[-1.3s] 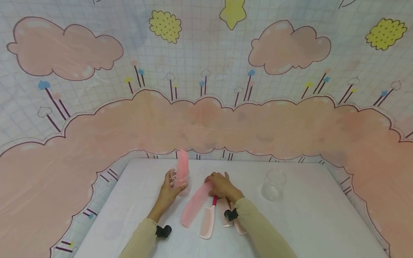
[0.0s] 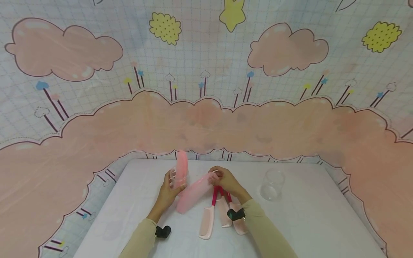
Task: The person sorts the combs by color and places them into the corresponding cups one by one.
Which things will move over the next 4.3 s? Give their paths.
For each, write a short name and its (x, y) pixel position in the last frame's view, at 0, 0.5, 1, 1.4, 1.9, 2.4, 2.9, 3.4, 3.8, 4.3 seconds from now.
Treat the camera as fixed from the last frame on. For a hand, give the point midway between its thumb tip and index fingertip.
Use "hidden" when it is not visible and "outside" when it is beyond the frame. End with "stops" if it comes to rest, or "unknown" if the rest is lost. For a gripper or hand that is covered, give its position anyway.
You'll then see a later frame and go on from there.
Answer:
translucent pink comb: (196, 192) (204, 188) (205, 182) (206, 172) (206, 163) (199, 156) (193, 151) (188, 153) (185, 158) (183, 163)
right hand: (204, 177) (210, 170) (212, 164) (215, 156) (218, 147) (212, 141) (204, 138) (198, 139) (191, 145) (186, 149)

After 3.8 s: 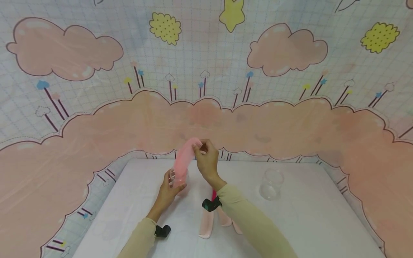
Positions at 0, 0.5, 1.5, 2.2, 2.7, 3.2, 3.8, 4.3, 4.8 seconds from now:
translucent pink comb: (185, 158) (182, 162) (180, 170) stops
right hand: (191, 144) (186, 149) (180, 158) (180, 161) (180, 162) (183, 161) (196, 163) (213, 166) (232, 165)

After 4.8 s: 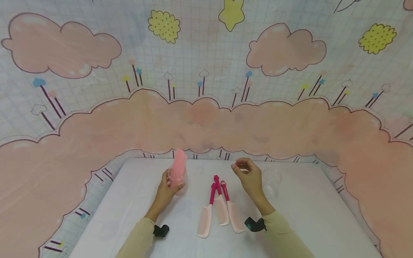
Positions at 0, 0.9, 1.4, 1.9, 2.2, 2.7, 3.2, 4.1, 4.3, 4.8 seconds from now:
left hand: (173, 176) (173, 176) (173, 176) (173, 176) (174, 175) (173, 175) (165, 183) (186, 192) (192, 192) (200, 192)
right hand: (230, 165) (263, 166) (274, 171) (268, 177) (266, 178) stops

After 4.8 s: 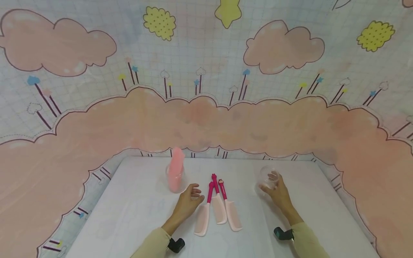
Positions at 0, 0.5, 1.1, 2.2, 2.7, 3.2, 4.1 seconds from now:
pale comb with magenta handle: (207, 206) (207, 206) (206, 205) (201, 200) (201, 195) (203, 191) (219, 178)
left hand: (197, 190) (203, 193) (204, 197) (200, 192) (200, 188) (202, 184) (217, 169)

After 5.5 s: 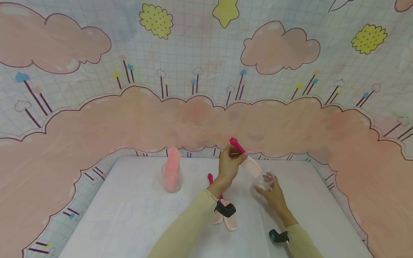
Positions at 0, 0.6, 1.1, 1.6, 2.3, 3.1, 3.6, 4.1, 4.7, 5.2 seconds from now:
pale comb with magenta handle: (247, 158) (258, 160) (265, 163) (266, 167) (265, 174) (265, 174) (263, 173) (263, 176) stops
left hand: (240, 152) (252, 153) (262, 154) (265, 160) (263, 165) (261, 167) (259, 165) (256, 165) (245, 172) (233, 177)

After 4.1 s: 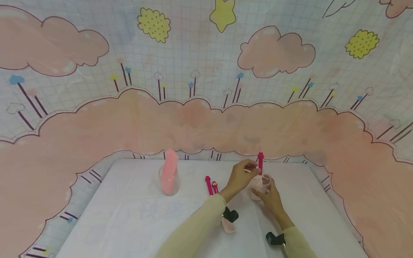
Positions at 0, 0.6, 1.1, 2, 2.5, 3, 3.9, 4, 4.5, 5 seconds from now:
pale comb with magenta handle: (211, 196) (211, 196) (211, 196) (211, 196) (211, 196) (214, 206) (205, 209) (204, 209) (199, 200) (198, 197)
left hand: (253, 168) (241, 175) (230, 180) (209, 182) (206, 188) (206, 190) (203, 193) (204, 193) (202, 188) (201, 184)

